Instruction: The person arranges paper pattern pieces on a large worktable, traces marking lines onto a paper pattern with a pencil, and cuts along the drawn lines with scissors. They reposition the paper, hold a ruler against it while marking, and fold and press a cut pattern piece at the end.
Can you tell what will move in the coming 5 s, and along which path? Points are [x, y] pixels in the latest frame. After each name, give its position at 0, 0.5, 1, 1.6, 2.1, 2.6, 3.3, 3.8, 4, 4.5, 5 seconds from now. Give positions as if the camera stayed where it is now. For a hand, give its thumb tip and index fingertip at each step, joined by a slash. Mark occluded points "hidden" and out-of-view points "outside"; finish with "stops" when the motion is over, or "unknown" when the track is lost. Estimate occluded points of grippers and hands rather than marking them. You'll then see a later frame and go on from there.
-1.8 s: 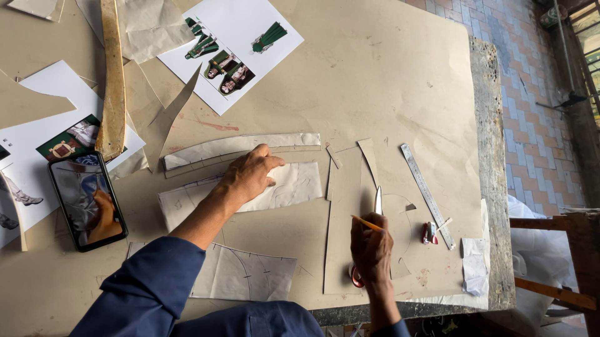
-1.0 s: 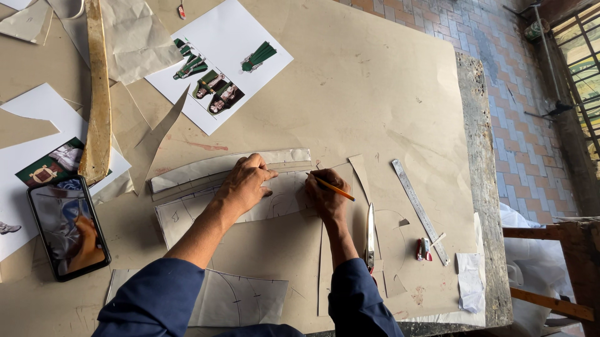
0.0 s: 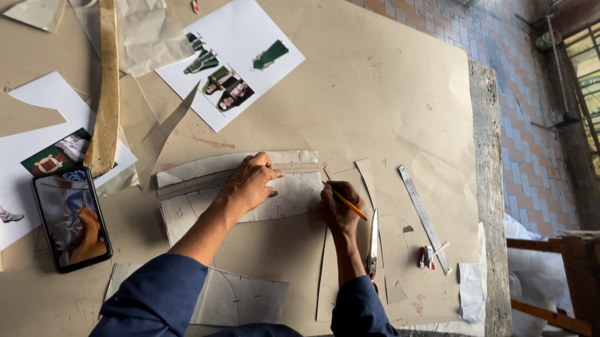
orange pencil: [346, 202] [352, 230] [333, 218] [346, 278] [346, 278] [346, 278] [346, 278] [346, 278] [346, 278] [366, 247] [332, 285]
red-handled scissors: [372, 259] [372, 259] [372, 259] [354, 278] [356, 275] [353, 274] [351, 259] [361, 260] [371, 263] stops
wide paper pattern piece with purple edge: [241, 201] [240, 214] [230, 201] [228, 215] stops
paper pattern piece with concave edge: [208, 297] [208, 297] [208, 297] [208, 297] [196, 320] [227, 291] [229, 284] [231, 279] [231, 280] [220, 286] [231, 273]
left hand: [275, 194]/[283, 174] [277, 207]/[286, 186] [260, 196]/[268, 176] [256, 210]/[259, 191] [244, 319]/[255, 292] [271, 273]/[277, 251] [262, 256]/[260, 227] [265, 257]/[259, 228] [266, 257]/[260, 228] [260, 258]/[255, 228] [266, 252]/[259, 223]
right hand: [327, 185]/[328, 184] [328, 204]/[331, 204] [324, 220]/[324, 234] [339, 316]/[353, 304] [341, 312]/[356, 299] [339, 312]/[354, 298] [344, 266]/[350, 255] [357, 266]/[359, 262] [372, 261]/[373, 257] [392, 219]/[388, 216] [348, 268]/[333, 273]

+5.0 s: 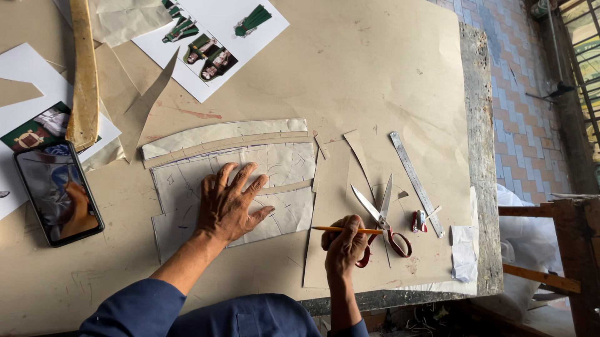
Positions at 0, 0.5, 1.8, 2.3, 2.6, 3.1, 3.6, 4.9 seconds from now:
orange pencil: [347, 229] [330, 229] [319, 256] [302, 258] [302, 265] [274, 265] [211, 283] [191, 293]
paper pattern piece with concave edge: [233, 222] [234, 221] [231, 222] [232, 222] [232, 222] [233, 224] [236, 224] [222, 233]
left hand: [271, 210]/[263, 179] [272, 207]/[263, 178] [267, 210]/[259, 181] [266, 211]/[258, 180] [266, 210]/[258, 181] [261, 205]/[259, 182] [253, 221]/[258, 184] [164, 210]/[156, 199]
right hand: [360, 222]/[344, 228] [316, 214]/[319, 210] [306, 236]/[309, 236] [291, 238]/[294, 236] [285, 243]/[288, 241] [258, 249]/[261, 243] [199, 274]/[194, 263] [185, 275]/[185, 267]

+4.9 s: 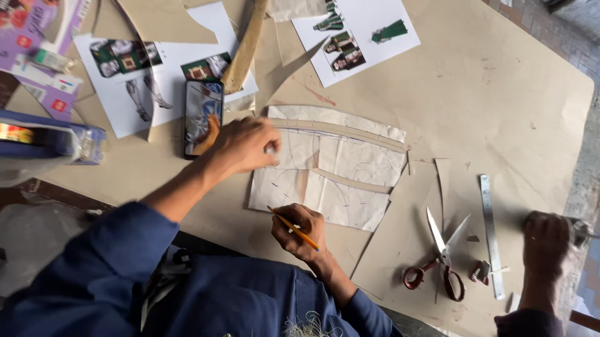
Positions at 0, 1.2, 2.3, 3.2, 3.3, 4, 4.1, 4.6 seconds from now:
orange pencil: [294, 229] [302, 213] [332, 206] [325, 181] [364, 185] [476, 274] [470, 268] [476, 271]
paper pattern piece with concave edge: [317, 197] [314, 199] [313, 204] [315, 203] [314, 202] [314, 212] stops
left hand: [274, 161]/[272, 150] [247, 198]/[235, 175] [249, 190]/[242, 165] [254, 165]/[259, 152] [255, 165]/[259, 153] [301, 178]/[307, 164] [323, 183]/[330, 168] [370, 193]/[381, 155]
right hand: [276, 219]/[279, 212] [273, 198]/[274, 191] [307, 191]/[308, 184] [303, 157]/[303, 150] [342, 166]/[345, 154] [475, 283]/[487, 291] [470, 287]/[487, 293] [444, 306]/[477, 296]

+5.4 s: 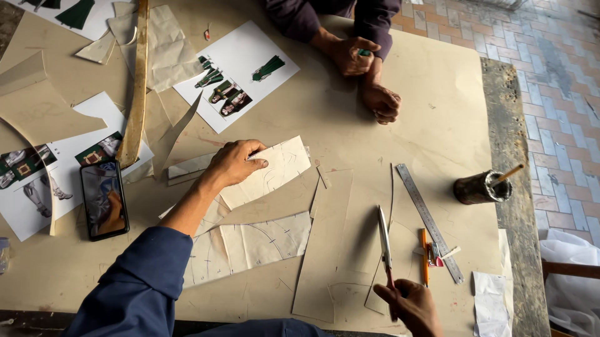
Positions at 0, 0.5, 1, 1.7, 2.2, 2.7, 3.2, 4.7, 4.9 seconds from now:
red-handled scissors: [387, 262] [330, 250] [335, 233] [337, 234] [336, 238] [334, 241] [335, 245] [337, 244] [362, 242]
wide paper pattern piece with purple edge: [241, 183] [281, 197] [300, 218] [303, 221] [301, 225] [293, 227] [286, 228] [282, 234] [264, 225]
left hand: [266, 164]/[263, 153] [307, 165]/[308, 155] [321, 191]/[319, 180] [323, 193]/[322, 184] [319, 198]/[314, 182] [315, 198]/[313, 182] [313, 197]/[312, 179] [317, 210]/[323, 197] [305, 199]/[310, 187]
right hand: [383, 288]/[386, 295] [335, 274]/[324, 283] [335, 254]/[324, 258] [334, 255]/[325, 259] [332, 258]/[329, 272] [328, 260]/[329, 278] [327, 264]/[330, 280] [328, 264]/[334, 281] [348, 261]/[349, 270]

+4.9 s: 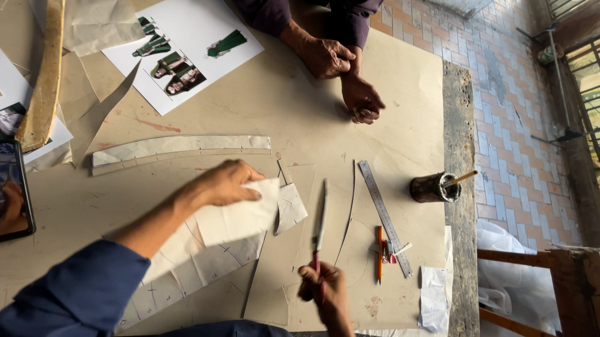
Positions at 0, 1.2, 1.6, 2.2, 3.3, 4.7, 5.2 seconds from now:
red-handled scissors: [317, 243] [365, 221] stops
wide paper pattern piece with purple edge: [211, 225] [177, 171] stops
small curved paper pattern piece: [291, 207] [331, 294] outside [497, 335] [478, 261] [476, 264] [466, 257]
crumpled white paper scrap: [433, 299] [433, 299] [433, 299] [433, 299] [430, 315] outside outside
long tan cardboard offcut: [281, 253] [281, 253] [281, 253] [312, 198] [296, 181] stops
left hand: [257, 199]/[265, 185] outside outside/[309, 332] [337, 301]/[357, 275] [459, 316]/[460, 313] outside outside
right hand: [301, 266]/[301, 275] [343, 314]/[338, 308] outside outside [484, 275]/[482, 277] [483, 279]/[486, 277] [471, 273]/[475, 273]

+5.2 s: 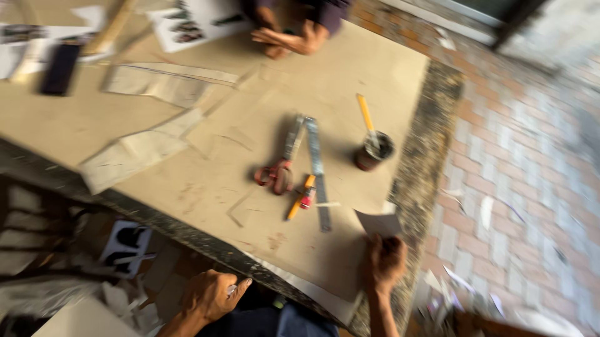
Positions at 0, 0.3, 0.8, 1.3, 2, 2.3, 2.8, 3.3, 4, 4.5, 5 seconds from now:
red-handled scissors: [287, 157] [287, 157] [287, 157] [292, 136] [290, 120] stops
wide paper pattern piece with purple edge: [159, 85] [159, 85] [159, 85] [159, 85] [151, 91] [208, 143] [257, 208] [250, 197] stops
paper pattern piece with concave edge: [141, 150] [141, 150] [138, 153] [145, 156] [155, 152] stops
small curved paper pattern piece: [380, 224] [382, 223] [331, 215] [303, 139] [296, 207] [306, 239] [312, 248] [332, 269] [341, 270] stops
crumpled white paper scrap: [231, 291] [190, 282] hidden hidden hidden hidden hidden hidden hidden hidden hidden
steel ruler: [318, 174] [318, 174] [318, 174] [328, 168] [324, 143] stops
left hand: [247, 282]/[223, 294] [206, 279]/[185, 276] [185, 137]/[179, 118] [176, 134]/[172, 114] [168, 112]/[185, 76] [213, 171]/[244, 151] [262, 234]/[293, 216] [260, 226]/[293, 200] [324, 280]/[342, 262] stops
right hand: [376, 236]/[384, 240] [378, 233]/[388, 233] [330, 224]/[342, 214] [297, 145]/[312, 143] [295, 218]/[310, 216] [306, 250]/[320, 245] [316, 257]/[331, 250] [339, 279]/[349, 272] [348, 294]/[354, 287] [354, 296]/[358, 289] [353, 295]/[359, 289]

